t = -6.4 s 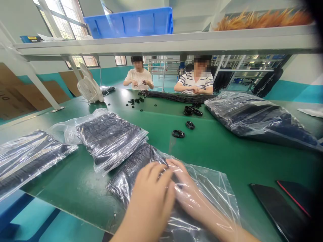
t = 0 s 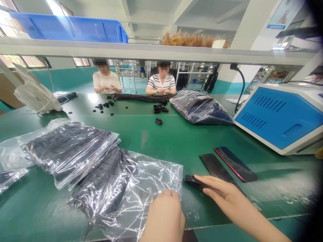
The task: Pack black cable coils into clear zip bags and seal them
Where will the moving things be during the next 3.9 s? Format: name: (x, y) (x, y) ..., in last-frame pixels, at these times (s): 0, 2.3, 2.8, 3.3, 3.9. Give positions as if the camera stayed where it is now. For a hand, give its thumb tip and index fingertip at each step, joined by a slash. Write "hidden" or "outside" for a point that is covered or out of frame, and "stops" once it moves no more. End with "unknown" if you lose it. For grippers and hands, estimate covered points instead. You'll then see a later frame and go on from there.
clear zip bag partly filled with black cables: (129, 192) (132, 190) (130, 191) (142, 192) (137, 193)
left hand: (169, 206)/(176, 207) (201, 202)/(193, 188) (191, 186)/(189, 186) (175, 159)/(171, 159) (176, 156)/(175, 155)
right hand: (202, 187)/(194, 177) (174, 196)/(165, 205) unknown

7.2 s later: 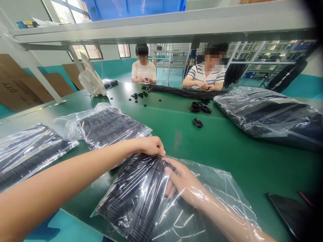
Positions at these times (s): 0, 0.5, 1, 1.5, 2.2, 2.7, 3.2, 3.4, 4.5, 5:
clear zip bag partly filled with black cables: (164, 200) (166, 201) (163, 202) (166, 210) (165, 205) (170, 194) (168, 186) (169, 199) (162, 224) (162, 227)
black cable coil: (197, 123) (197, 123) (197, 123) (197, 123) (197, 123) (197, 123) (197, 120) (203, 137) (213, 199) (183, 208)
left hand: (166, 155)/(161, 157) (167, 156)/(160, 158) (168, 155)/(159, 157) (158, 177)/(162, 164) (159, 184)/(163, 165) (159, 183)/(164, 164) (158, 183)/(164, 164) (159, 183)/(163, 165) (159, 183)/(162, 164) (163, 185)/(162, 165)

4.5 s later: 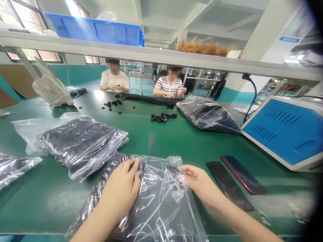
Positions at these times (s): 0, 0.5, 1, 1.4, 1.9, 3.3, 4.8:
clear zip bag partly filled with black cables: (141, 202) (140, 201) (140, 199) (141, 200) (142, 200) (144, 194) (144, 186)
black cable coil: (174, 172) (152, 181) (151, 174) (145, 167) hidden hidden hidden
left hand: (137, 172)/(139, 159) (139, 172)/(138, 160) (141, 173)/(138, 159) (141, 174)/(138, 160) (143, 176)/(137, 160) (142, 177)/(138, 162) (157, 151)/(155, 153)
right hand: (176, 177)/(175, 172) (160, 184)/(158, 181) (153, 167)/(152, 163) (154, 160)/(148, 160) (154, 156)/(151, 156) unknown

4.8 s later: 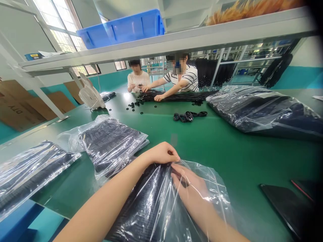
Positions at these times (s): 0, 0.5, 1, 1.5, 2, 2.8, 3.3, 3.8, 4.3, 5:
clear zip bag partly filled with black cables: (164, 202) (165, 204) (163, 205) (163, 206) (165, 205) (167, 206) (167, 207) (167, 207) (165, 207) (169, 211)
left hand: (180, 160)/(178, 162) (182, 160)/(177, 163) (174, 156)/(173, 158) (155, 171)/(159, 166) (156, 172)/(159, 167) (156, 173)/(155, 162) (156, 174)/(155, 172) (156, 174)/(156, 173) (156, 174)/(157, 172) (161, 187)/(163, 183)
right hand: (173, 173)/(170, 167) (168, 181)/(166, 167) (166, 185)/(163, 165) (166, 185)/(165, 165) (166, 186)/(165, 165) (165, 185)/(165, 167) (164, 186)/(167, 167) (164, 186)/(168, 167) (169, 178)/(166, 171) (173, 176)/(173, 177)

